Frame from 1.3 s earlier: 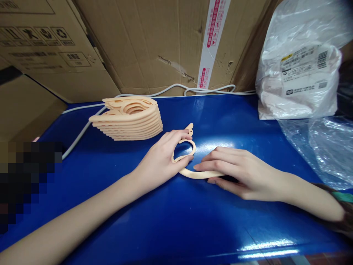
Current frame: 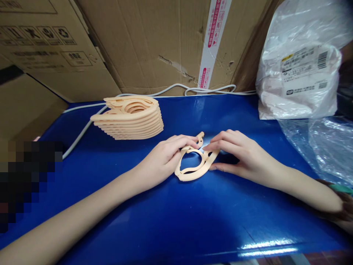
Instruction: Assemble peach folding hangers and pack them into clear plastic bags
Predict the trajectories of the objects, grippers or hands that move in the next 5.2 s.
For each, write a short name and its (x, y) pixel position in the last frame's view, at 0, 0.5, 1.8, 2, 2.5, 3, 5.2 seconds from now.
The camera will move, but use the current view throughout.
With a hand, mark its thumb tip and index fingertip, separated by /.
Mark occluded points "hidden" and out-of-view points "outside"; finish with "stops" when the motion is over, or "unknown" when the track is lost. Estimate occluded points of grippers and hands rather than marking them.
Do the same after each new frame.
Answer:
peach folding hanger: (196, 158) (198, 156) (198, 144) (159, 112) (127, 97) (128, 102) (126, 104)
left hand: (187, 149)/(202, 151) (182, 154)/(195, 144) (192, 163)/(199, 124) (154, 136)/(165, 94) (128, 109)/(132, 88) (126, 117)/(130, 89) (196, 168)/(199, 146)
right hand: (211, 166)/(205, 152) (212, 159)/(207, 145) (232, 131)/(225, 146) (224, 137)/(215, 143) (219, 143)/(213, 148) (218, 143)/(213, 149) unknown

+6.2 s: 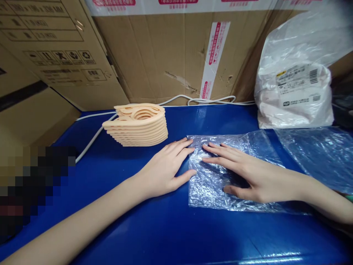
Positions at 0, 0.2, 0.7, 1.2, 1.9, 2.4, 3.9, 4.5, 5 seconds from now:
peach folding hanger: (136, 115) (136, 115) (136, 115) (136, 115) (136, 115) (136, 115) (138, 114) (142, 105) (207, 162)
clear plastic bag: (237, 173) (238, 173) (236, 175) (228, 173) (223, 170) (225, 169) (216, 166) stops
left hand: (196, 172)/(196, 150) (199, 178)/(197, 146) (201, 192)/(191, 141) (199, 210)/(196, 150) (191, 207)/(187, 140) (190, 208)/(188, 136) (138, 129)/(133, 100) (140, 125)/(138, 95) (207, 188)/(201, 143)
right hand: (226, 190)/(203, 161) (229, 192)/(205, 157) (233, 195)/(210, 149) (233, 186)/(216, 140) (240, 167)/(252, 165) (229, 188)/(207, 153) (247, 181)/(223, 154) (254, 154)/(245, 151) (232, 159)/(224, 144)

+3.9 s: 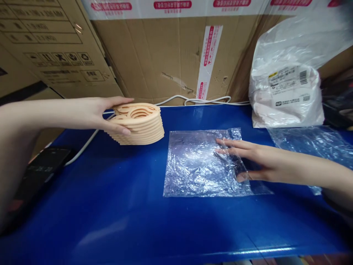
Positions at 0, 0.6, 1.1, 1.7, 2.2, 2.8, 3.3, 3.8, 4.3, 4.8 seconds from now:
peach folding hanger: (134, 113) (137, 105) (199, 158) (197, 161) (208, 163) (257, 139) (214, 145) (199, 146) (193, 143) (192, 143)
left hand: (133, 127)/(130, 100) (134, 122)/(133, 95) (199, 183)/(193, 140) (191, 178)/(192, 141) (202, 192)/(196, 145) (170, 154)/(175, 143) (169, 157)/(170, 145) (172, 159)/(169, 146) (172, 162)/(175, 162) (174, 162)/(174, 159)
right hand: (238, 178)/(216, 152) (243, 151)/(236, 148) (221, 155)/(215, 141) (217, 158)/(209, 146) (219, 182)/(204, 145) (260, 148)/(252, 119) (225, 154)/(221, 121) (218, 151)/(216, 124) (216, 148)/(213, 127) (216, 149)/(213, 130)

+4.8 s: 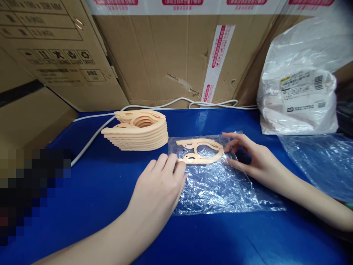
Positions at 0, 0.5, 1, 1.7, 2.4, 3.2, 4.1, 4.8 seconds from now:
peach folding hanger: (136, 121) (136, 121) (136, 121) (137, 122) (219, 190) (223, 180) (230, 191) (274, 149)
left hand: (180, 171)/(180, 168) (182, 172)/(180, 171) (152, 128)/(141, 95) (147, 141)/(134, 102) (237, 240)/(211, 163) (220, 219)/(206, 167) (218, 223)/(216, 173) (194, 181)/(192, 173)
right hand: (226, 158)/(222, 137) (225, 159)/(220, 138) (234, 153)/(227, 134) (245, 148)/(237, 130) (226, 218)/(212, 161) (240, 178)/(220, 166) (238, 228)/(217, 173) (264, 159)/(271, 133)

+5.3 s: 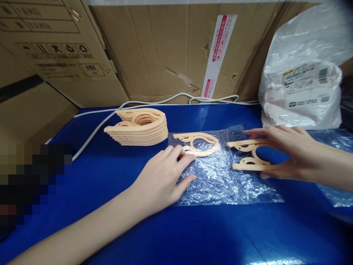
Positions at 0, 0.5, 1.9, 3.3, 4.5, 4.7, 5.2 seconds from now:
peach folding hanger: (259, 155) (258, 155) (249, 160) (204, 173) (198, 174) stops
left hand: (194, 175)/(194, 162) (202, 214)/(203, 149) (204, 217)/(204, 151) (191, 179)/(182, 155) (192, 184)/(189, 156) (194, 190)/(190, 156) (180, 148)/(177, 117)
right hand: (256, 163)/(246, 135) (257, 166)/(245, 134) (249, 175)/(236, 139) (237, 175)/(222, 141) (232, 161)/(218, 140) (231, 160)/(221, 137) (241, 153)/(231, 132)

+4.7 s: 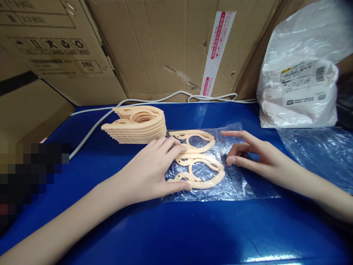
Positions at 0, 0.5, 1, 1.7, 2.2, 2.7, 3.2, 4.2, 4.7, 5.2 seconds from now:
peach folding hanger: (135, 117) (135, 117) (136, 117) (180, 142) (210, 160) (211, 162) (211, 164) (247, 146) (227, 144) (211, 144)
left hand: (193, 187)/(189, 154) (178, 145)/(175, 114) (133, 118)/(133, 99) (176, 158)/(184, 120) (205, 185)/(213, 138) (209, 196)/(208, 139) (208, 186)/(210, 142) (168, 151)/(167, 146) (164, 152)/(167, 149) (162, 152)/(162, 156)
right hand: (229, 157)/(219, 134) (239, 150)/(229, 129) (246, 146)/(237, 130) (240, 156)/(228, 135) (232, 158)/(219, 141) (232, 158)/(217, 139) (229, 186)/(221, 141) (248, 157)/(238, 133) (229, 158)/(225, 132) (230, 154)/(226, 126)

